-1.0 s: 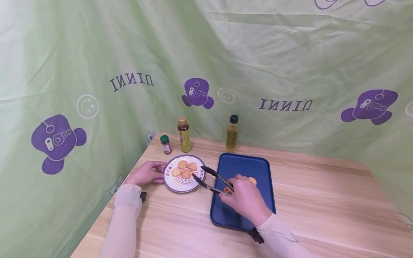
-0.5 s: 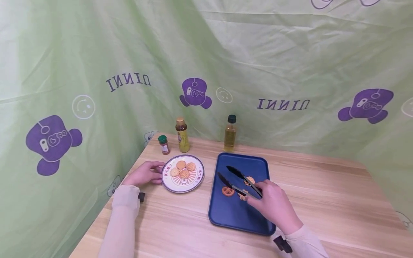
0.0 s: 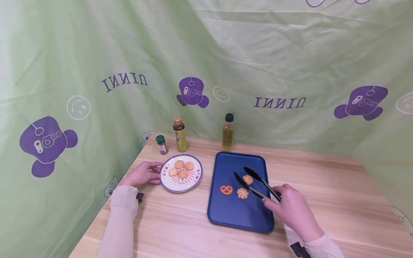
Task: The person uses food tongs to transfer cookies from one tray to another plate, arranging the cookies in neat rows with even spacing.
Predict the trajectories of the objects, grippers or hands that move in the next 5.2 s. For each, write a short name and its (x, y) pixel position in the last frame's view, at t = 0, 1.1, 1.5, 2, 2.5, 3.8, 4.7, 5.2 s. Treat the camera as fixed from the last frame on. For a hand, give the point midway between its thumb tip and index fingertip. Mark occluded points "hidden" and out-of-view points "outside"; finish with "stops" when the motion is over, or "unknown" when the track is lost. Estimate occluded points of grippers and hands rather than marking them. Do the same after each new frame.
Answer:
black-tipped metal tongs: (257, 186) (266, 195) (266, 195) (265, 194) (261, 191) (214, 183) (207, 183) (208, 183)
round swirl cookie: (248, 179) (248, 179) (247, 180) (247, 179) (243, 177) (196, 173) (191, 174) (191, 175)
right hand: (269, 197) (279, 206) (280, 207) (278, 206) (274, 203) (226, 195) (219, 195) (220, 196)

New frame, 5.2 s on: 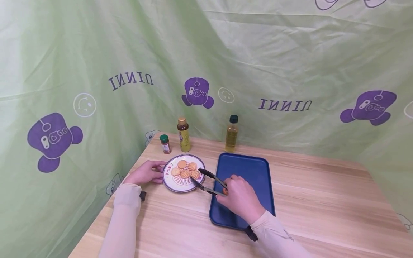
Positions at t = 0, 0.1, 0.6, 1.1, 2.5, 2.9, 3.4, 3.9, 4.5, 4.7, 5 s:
black-tipped metal tongs: (211, 183) (210, 183) (217, 185) (228, 193) (248, 203) (247, 203) (246, 202) (245, 199) (227, 192) (213, 191) (202, 189)
pretzel-shaped cookie: (225, 191) (225, 191) (225, 191) (225, 191) (229, 191) (228, 191) (227, 190) (226, 187) (209, 181) (196, 181) (186, 179)
right hand: (223, 197) (223, 198) (228, 196) (242, 203) (262, 213) (261, 214) (261, 212) (258, 209) (239, 202) (226, 200) (214, 197)

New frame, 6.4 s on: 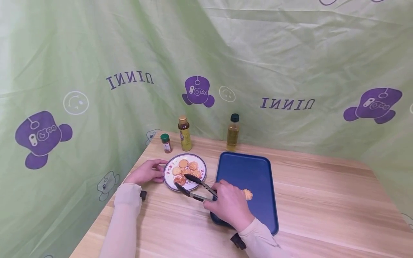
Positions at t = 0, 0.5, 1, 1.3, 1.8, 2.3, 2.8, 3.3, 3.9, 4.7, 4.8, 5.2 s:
black-tipped metal tongs: (197, 189) (211, 187) (227, 193) (240, 198) (263, 203) (267, 211) (267, 212) (266, 212) (261, 208) (237, 196) (232, 196) (215, 193)
flower-shaped cookie: (247, 194) (247, 194) (247, 194) (247, 194) (247, 194) (247, 194) (247, 194) (247, 194) (243, 192) (218, 183) (213, 183) (198, 183)
right hand: (210, 199) (223, 199) (241, 205) (254, 211) (278, 218) (282, 225) (281, 227) (279, 227) (276, 222) (250, 209) (245, 209) (227, 204)

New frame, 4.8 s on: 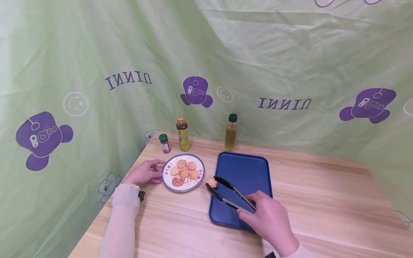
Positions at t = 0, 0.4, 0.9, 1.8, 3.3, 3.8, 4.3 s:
black-tipped metal tongs: (230, 195) (213, 193) (206, 191) (205, 189) (268, 183) (290, 182) (303, 186)
flower-shaped cookie: (212, 183) (196, 183) (191, 182) stops
right hand: (243, 208) (225, 203) (218, 201) (217, 199) (279, 193) (300, 193) (313, 195)

